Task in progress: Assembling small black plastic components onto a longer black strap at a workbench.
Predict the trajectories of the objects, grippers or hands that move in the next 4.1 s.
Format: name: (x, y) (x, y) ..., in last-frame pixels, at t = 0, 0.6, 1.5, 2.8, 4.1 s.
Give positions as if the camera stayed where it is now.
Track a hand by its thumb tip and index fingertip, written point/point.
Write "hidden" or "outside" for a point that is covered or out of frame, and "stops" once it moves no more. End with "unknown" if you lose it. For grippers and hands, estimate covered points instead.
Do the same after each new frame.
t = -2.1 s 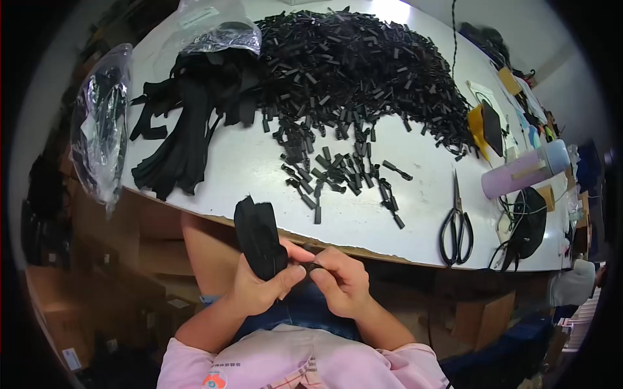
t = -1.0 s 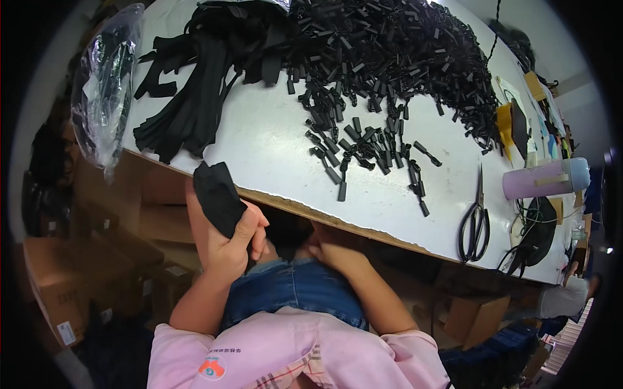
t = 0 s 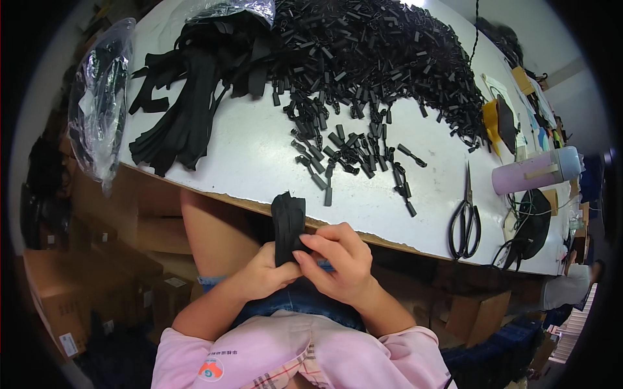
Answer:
bundle of black zipper straps: (288, 229) (252, 253) (215, 59) (275, 215) (250, 224)
left hand: (307, 265)/(309, 261) (298, 254)/(300, 247) (183, 5)/(188, 8) (306, 238)/(307, 237) (277, 234)/(278, 231)
right hand: (305, 250)/(309, 237) (304, 252)/(301, 248) (209, 317)/(195, 293) (332, 193)/(339, 183) outside

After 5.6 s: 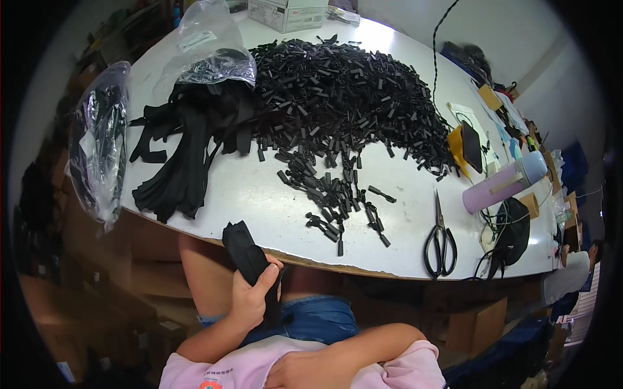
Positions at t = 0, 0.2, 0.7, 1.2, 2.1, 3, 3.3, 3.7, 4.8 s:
bundle of black zipper straps: (248, 255) (242, 256) (259, 252) (266, 257) (262, 261) (246, 257) (266, 254) (277, 266) (262, 276)
black zipper slider with pull tab: (340, 246) (340, 246) (320, 242) (310, 256) (304, 285) hidden hidden hidden hidden
left hand: (299, 268)/(302, 268) (272, 266)/(276, 264) (295, 269)/(294, 264) (303, 278)/(303, 269) (299, 287)/(299, 279) (281, 272)/(282, 271) (283, 279)/(287, 272) (299, 301)/(298, 288) (301, 299)/(297, 297)
right hand: outside (305, 309)/(308, 299) (319, 255)/(318, 249) (315, 278)/(311, 271) (309, 287)/(311, 286) (291, 310)/(295, 304) (287, 283)/(287, 260) (298, 289)/(299, 281) (319, 310)/(318, 294)

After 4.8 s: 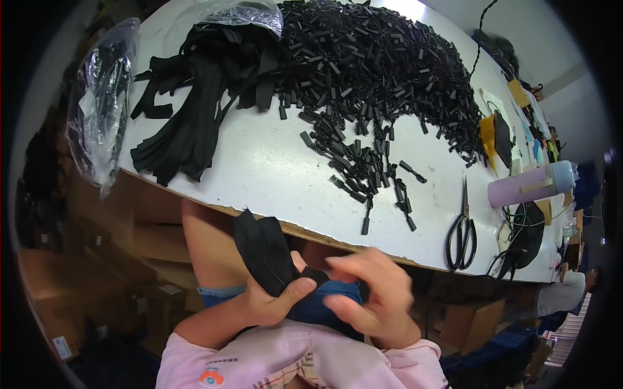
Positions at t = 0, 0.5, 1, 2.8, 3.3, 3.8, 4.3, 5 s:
bundle of black zipper straps: (266, 253) (255, 287) (247, 224) (265, 226) (278, 220) (265, 228) (262, 223) (260, 235)
black zipper slider with pull tab: (340, 184) (340, 184) (307, 201) (303, 238) (306, 238) hidden hidden hidden
left hand: (310, 281)/(304, 278) (299, 265)/(299, 258) (288, 242)/(287, 236) (297, 261)/(302, 244) (305, 268)/(310, 255) (302, 267)/(306, 257) (288, 252)/(291, 248) (304, 264)/(302, 255)
right hand: (331, 298)/(331, 280) (302, 256)/(299, 255) (318, 222)/(317, 217) (311, 260)/(312, 257) (313, 263)/(311, 261) (310, 272)/(311, 266) (293, 283)/(303, 254) (313, 263)/(311, 261)

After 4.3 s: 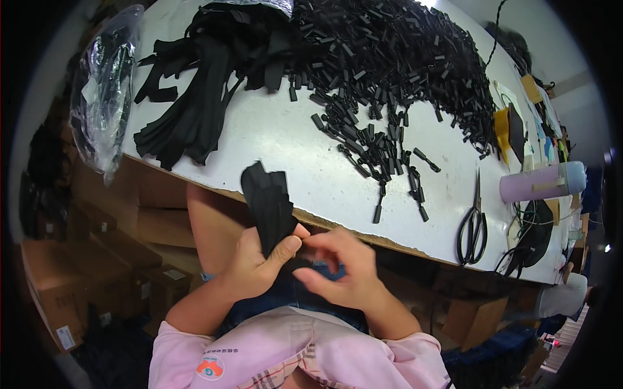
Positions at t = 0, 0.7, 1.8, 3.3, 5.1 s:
bundle of black zipper straps: (270, 209) (267, 222) (276, 208) (269, 208) (294, 219)
black zipper slider with pull tab: (359, 168) (359, 168) (319, 207) (319, 243) hidden
left hand: (296, 240)/(299, 236) (313, 254)/(311, 244) (313, 235)/(312, 229) (311, 243)/(314, 230) (313, 252)/(311, 246)
right hand: (301, 273)/(312, 243) (323, 253)/(320, 251) (332, 234)/(324, 223) (321, 248)/(319, 247) (309, 250)/(315, 242)

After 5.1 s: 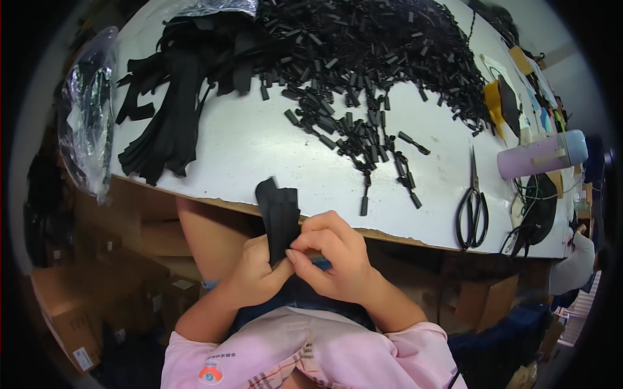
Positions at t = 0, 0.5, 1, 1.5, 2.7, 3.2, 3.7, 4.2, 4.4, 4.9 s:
bundle of black zipper straps: (279, 220) (251, 248) (274, 217) (266, 217) (259, 220) (244, 220) (285, 221) (259, 218) (256, 228) (269, 213)
black zipper slider with pull tab: (364, 203) (364, 203) (363, 206) (305, 218) (313, 242) hidden hidden hidden hidden hidden
left hand: (301, 252)/(300, 245) (305, 266)/(308, 259) (303, 242)/(305, 236) (310, 247)/(309, 239) (306, 247)/(307, 234) (291, 246)/(293, 242) (300, 252)/(299, 241) (296, 249)/(298, 244) (301, 252)/(303, 243) (299, 238)/(306, 232)
right hand: (297, 250)/(301, 241) (314, 256)/(314, 254) (371, 176)/(376, 172) (318, 244)/(323, 235) (315, 249)/(317, 246) (307, 250)/(312, 242) (305, 240)/(306, 216) (309, 254)/(308, 252) (313, 250)/(311, 250) (370, 180)/(372, 172)

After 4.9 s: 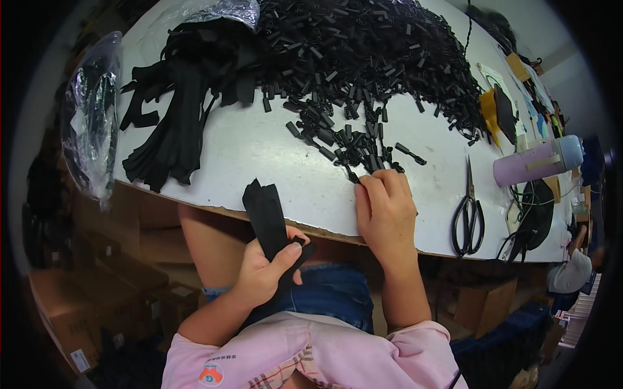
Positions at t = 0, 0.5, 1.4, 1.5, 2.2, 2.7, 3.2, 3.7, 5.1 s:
bundle of black zipper straps: (268, 222) (269, 222) (262, 222) (262, 223) (262, 220) (260, 224) (238, 212) (248, 253) (256, 224)
black zipper slider with pull tab: (352, 176) (312, 234) (306, 244) (307, 245) (307, 245) hidden hidden hidden hidden
left hand: (297, 245)/(303, 240) (309, 248)/(308, 241) (300, 255)/(300, 241) (302, 257)/(300, 241) (301, 250)/(304, 238) (300, 258)/(305, 247) (275, 238)/(278, 237) (293, 276)/(291, 268) (285, 247)/(289, 240)
right hand: (365, 189)/(367, 181) (326, 248)/(320, 237) (314, 255)/(314, 254) (315, 256)/(315, 255) (314, 250)/(313, 249) (311, 259)/(307, 259) (290, 287)/(293, 281) (305, 276)/(308, 266) (334, 175)/(337, 171)

